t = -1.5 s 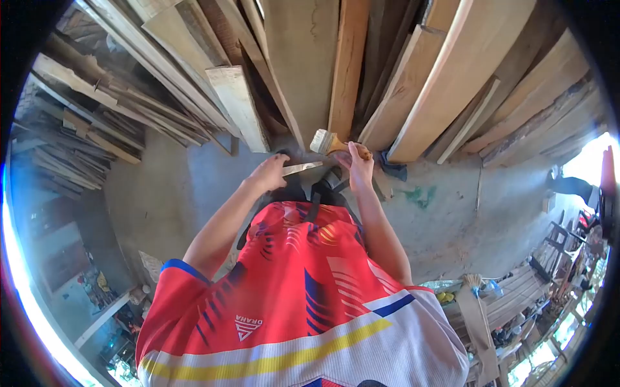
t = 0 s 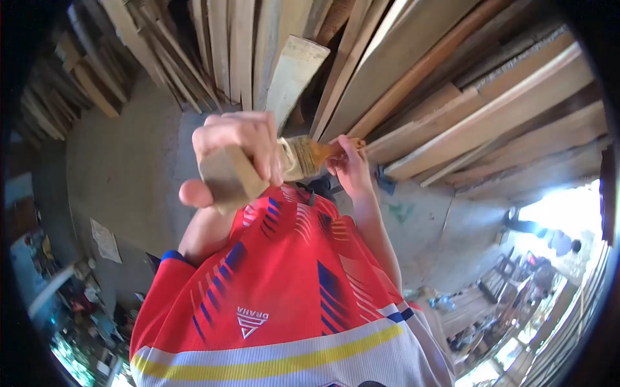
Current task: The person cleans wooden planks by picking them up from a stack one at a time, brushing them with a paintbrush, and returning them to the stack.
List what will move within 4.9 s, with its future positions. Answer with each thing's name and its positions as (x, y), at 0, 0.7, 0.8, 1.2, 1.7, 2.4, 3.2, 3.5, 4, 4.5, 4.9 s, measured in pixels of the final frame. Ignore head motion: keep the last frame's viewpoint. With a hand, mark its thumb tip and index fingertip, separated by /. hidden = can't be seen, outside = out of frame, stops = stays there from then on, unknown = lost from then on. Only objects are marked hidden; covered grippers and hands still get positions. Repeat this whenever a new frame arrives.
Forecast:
paintbrush with orange wooden handle: (318, 154) (345, 181) (370, 189) (420, 221) (462, 242) (495, 260) (501, 252) (500, 246) (510, 236) (519, 206) (517, 208)
short narrow wooden plank: (247, 172) (279, 163) (294, 159) (396, 198) (450, 230) (478, 223) (482, 180) (473, 169) (466, 157) stops
left hand: (154, 222)/(256, 170) (263, 199)/(364, 199) (399, 232)/(418, 217) (501, 296)/(495, 258) (498, 252)/(499, 238) (518, 251)/(514, 244) (524, 187)/(516, 183) (516, 166)/(508, 162) (509, 145)/(501, 137) (505, 196)/(502, 193) (482, 250)/(478, 248)
right hand: (346, 136)/(335, 143) (357, 179)/(352, 185) (381, 188)/(375, 193) (426, 227)/(421, 224) (485, 250)/(478, 249) (500, 266)/(497, 263) (505, 257)/(502, 256) (505, 251)/(501, 250) (516, 241)/(511, 240) (525, 207)/(521, 206) (523, 206)/(519, 205)

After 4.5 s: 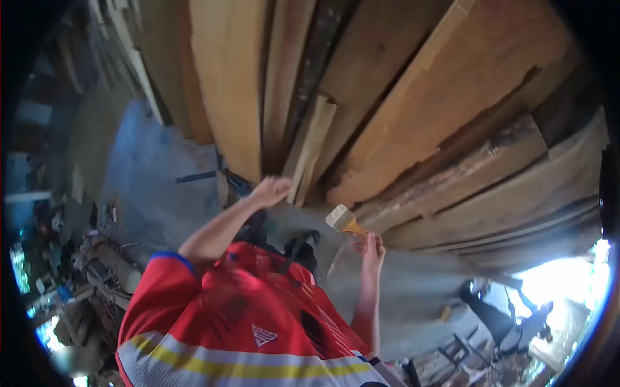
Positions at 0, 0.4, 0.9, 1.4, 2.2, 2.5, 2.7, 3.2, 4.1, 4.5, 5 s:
paintbrush with orange wooden handle: (352, 226) (274, 204) (107, 235) (101, 159) (62, 120) (68, 96) (75, 84) (108, 78) (103, 77) (79, 70) (84, 81)
long narrow wooden plank: hidden hidden hidden hidden (121, 67) (121, 67) (121, 67) (121, 67) (115, 82) (84, 78) (62, 92)
left hand: (292, 190)/(291, 185) (181, 248)/(184, 246) (99, 253)/(102, 249) (75, 195)/(79, 194) (54, 142)/(56, 143) (61, 96)/(64, 97) (73, 87)/(75, 89) (118, 91)/(118, 95) (114, 76)/(116, 80) (82, 74)/(83, 76) (55, 94)/(62, 92)
right hand: (372, 234)/(366, 232) (293, 203)/(290, 200) (106, 227)/(110, 227) (101, 148)/(105, 152) (63, 111)/(65, 115) (70, 89)/(71, 92) (77, 77)/(79, 81) (110, 76)/(110, 78) (103, 74)/(104, 77) (80, 67)/(82, 69) (83, 80)/(86, 81)

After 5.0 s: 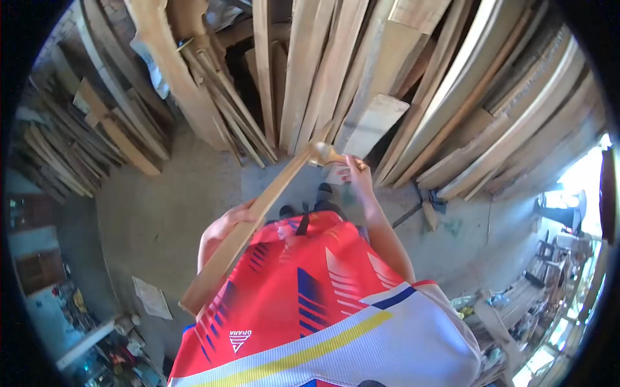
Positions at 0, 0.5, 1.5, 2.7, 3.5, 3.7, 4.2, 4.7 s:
paintbrush with orange wooden handle: (334, 157) (377, 195) (432, 145) (457, 106) (446, 58) (442, 54) (455, 44) (460, 47)
long narrow wooden plank: (263, 201) (322, 194) (371, 148) (379, 58) (414, 24) (406, 18) (406, 28) (403, 26)
left hand: (255, 218)/(269, 201) (291, 242)/(309, 213) (348, 181)/(359, 169) (275, 48)/(310, 55) outside/(356, 6) outside/(361, 1) (358, 4)/(356, 13) outside/(365, 14)
right hand: (349, 157)/(343, 157) (403, 195)/(389, 193) (446, 152)/(436, 144) (465, 78)/(454, 84) (468, 41)/(463, 43) (458, 34)/(451, 35) (449, 37)/(443, 44) (449, 42)/(446, 53)

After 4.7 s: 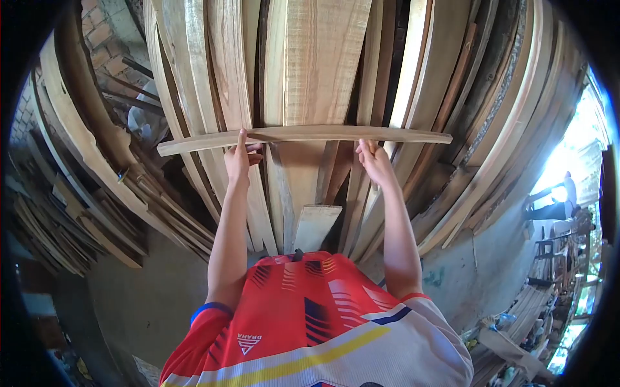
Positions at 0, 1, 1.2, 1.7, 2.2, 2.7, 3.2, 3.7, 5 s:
paintbrush with orange wooden handle: (374, 145) (386, 157) (373, 148) (449, 151) (454, 152) (449, 153) (471, 138) (463, 162) (335, 152)
long narrow wooden plank: (305, 133) (320, 132) (325, 133) (336, 134) (335, 133) (337, 132) (338, 133) (336, 131) (323, 133)
left hand: (243, 129)/(253, 141) (246, 128)/(247, 136) (246, 128)/(246, 137) (246, 129)/(242, 135) (245, 129)/(239, 135) (243, 128)/(241, 135) (246, 127)/(244, 135) (245, 127)/(247, 135) (247, 128)/(252, 143)
right hand: (361, 141)/(361, 154) (384, 157)/(386, 151) (379, 158)/(380, 148) (450, 159)/(452, 154) (458, 161)/(458, 155) (452, 164)/(453, 156) (476, 131)/(475, 133) (474, 165)/(467, 164) (341, 157)/(342, 149)

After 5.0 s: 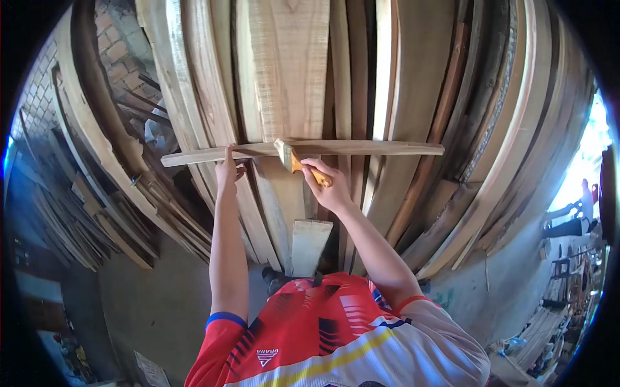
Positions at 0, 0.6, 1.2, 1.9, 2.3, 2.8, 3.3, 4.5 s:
paintbrush with orange wooden handle: (299, 165) (286, 153) (243, 151) (176, 166) (217, 169) (293, 158) (316, 157) (348, 147)
long narrow wooden plank: (304, 148) (294, 149) (284, 149) (271, 148) (304, 148) (331, 148) (325, 147) (324, 149)
left hand: (231, 144)/(238, 158) (271, 166)/(271, 140) (256, 154)/(252, 149) (180, 165)/(176, 158) (221, 168)/(220, 163) (312, 152)/(305, 142) (333, 153)/(326, 145) (360, 151)/(346, 154)
right hand: (306, 171)/(306, 163) (293, 149)/(295, 150) (338, 158)/(339, 143) (352, 155)/(349, 140) (358, 154)/(361, 138) (367, 157)/(372, 143) (368, 169)/(375, 158) (396, 161)/(392, 160)

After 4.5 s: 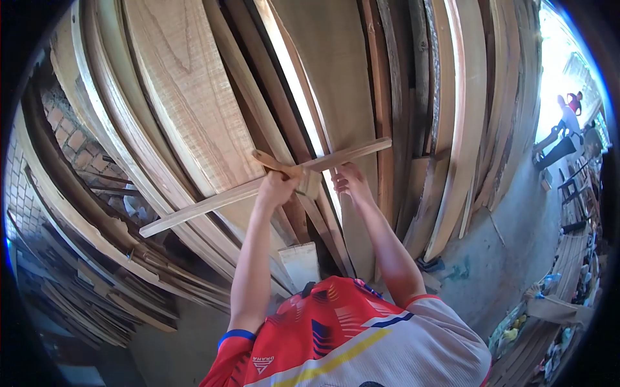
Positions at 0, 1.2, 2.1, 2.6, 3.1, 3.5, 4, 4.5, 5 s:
paintbrush with orange wooden handle: (289, 173) (170, 248) (172, 258) (179, 253) (162, 248) (287, 219) (341, 186) (403, 155) (428, 163)
long narrow wooden plank: (271, 182) (240, 192) (240, 192) (243, 190) (249, 189) (268, 182) (268, 182) (273, 178) (275, 179)
left hand: (300, 173)/(291, 179) (171, 234)/(178, 235) (168, 243)/(178, 242) (180, 240)/(187, 240) (164, 240)/(166, 236) (293, 223)/(286, 201) (327, 208)/(334, 177) (301, 177)/(292, 163) (300, 177)/(292, 165)
right hand: (341, 168)/(339, 167) (350, 160)/(349, 159) (343, 159)/(342, 158) (344, 161)/(346, 157) (340, 170)/(336, 169) (284, 247)/(293, 204) (332, 193)/(346, 165) (399, 145)/(402, 135) (419, 156)/(416, 159)

